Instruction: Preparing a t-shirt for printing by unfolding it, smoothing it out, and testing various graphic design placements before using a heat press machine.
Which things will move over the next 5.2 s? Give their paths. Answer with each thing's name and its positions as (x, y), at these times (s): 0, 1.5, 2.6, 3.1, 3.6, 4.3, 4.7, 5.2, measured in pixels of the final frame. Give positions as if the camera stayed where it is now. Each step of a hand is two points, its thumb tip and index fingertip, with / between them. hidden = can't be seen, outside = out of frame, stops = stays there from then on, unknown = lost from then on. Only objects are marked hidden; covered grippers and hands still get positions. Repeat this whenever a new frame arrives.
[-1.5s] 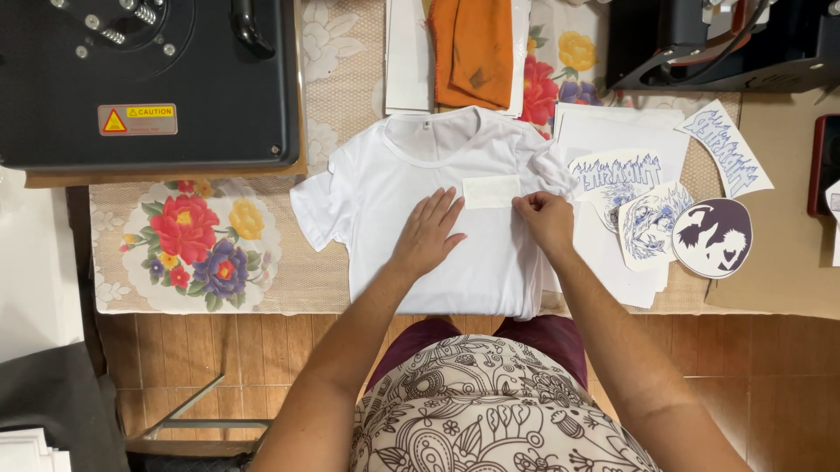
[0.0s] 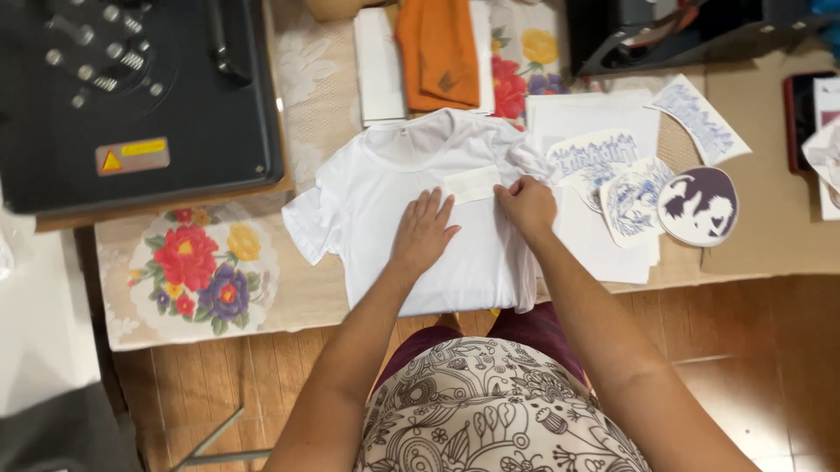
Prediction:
large rounded transfer paper: (633, 203) (644, 168) (450, 231) (431, 257) (437, 255) (443, 252) stops
left hand: (458, 227)/(452, 199) (427, 259)/(424, 249) (408, 259)/(407, 252) (402, 272)/(397, 265) (401, 269)/(386, 253) (408, 269)/(390, 253) (316, 238)/(277, 234) (305, 222)/(305, 207)
right hand: (496, 188)/(510, 197) (661, 181)/(657, 182) (483, 255)/(487, 254) (460, 271)/(468, 275) (465, 273)/(474, 277) (466, 271)/(483, 276) (515, 241)/(522, 238) (509, 221)/(517, 211)

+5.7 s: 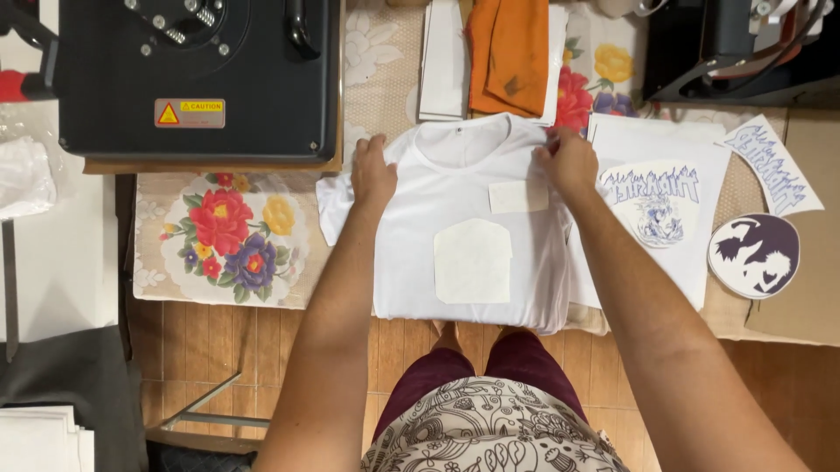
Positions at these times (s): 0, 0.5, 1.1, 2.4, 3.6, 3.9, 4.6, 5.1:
white t-shirt: (469, 223) (477, 222) (479, 240) (484, 244) (476, 229) (489, 202) (491, 147) (488, 158)
large rounded transfer paper: (472, 262) (472, 262) (472, 262) (472, 262) (476, 258) (489, 215) (491, 146) (488, 156)
small rectangular transfer paper: (518, 197) (531, 194) (529, 205) (529, 205) (531, 201) (558, 153) (555, 91) (551, 103)
left hand: (390, 165)/(381, 137) (391, 143)/(389, 135) (463, 198)/(461, 169) (459, 214)/(457, 179) (394, 149)/(386, 135) (375, 92)/(368, 82) (399, 227)/(375, 223) (374, 256)/(370, 257)
right hand: (541, 153)/(550, 136) (577, 145)/(582, 139) (523, 122)/(539, 110) (640, 129)/(642, 101) (597, 163)/(598, 151) (657, 105)/(658, 99) (563, 251)/(586, 233) (581, 275)/(594, 278)

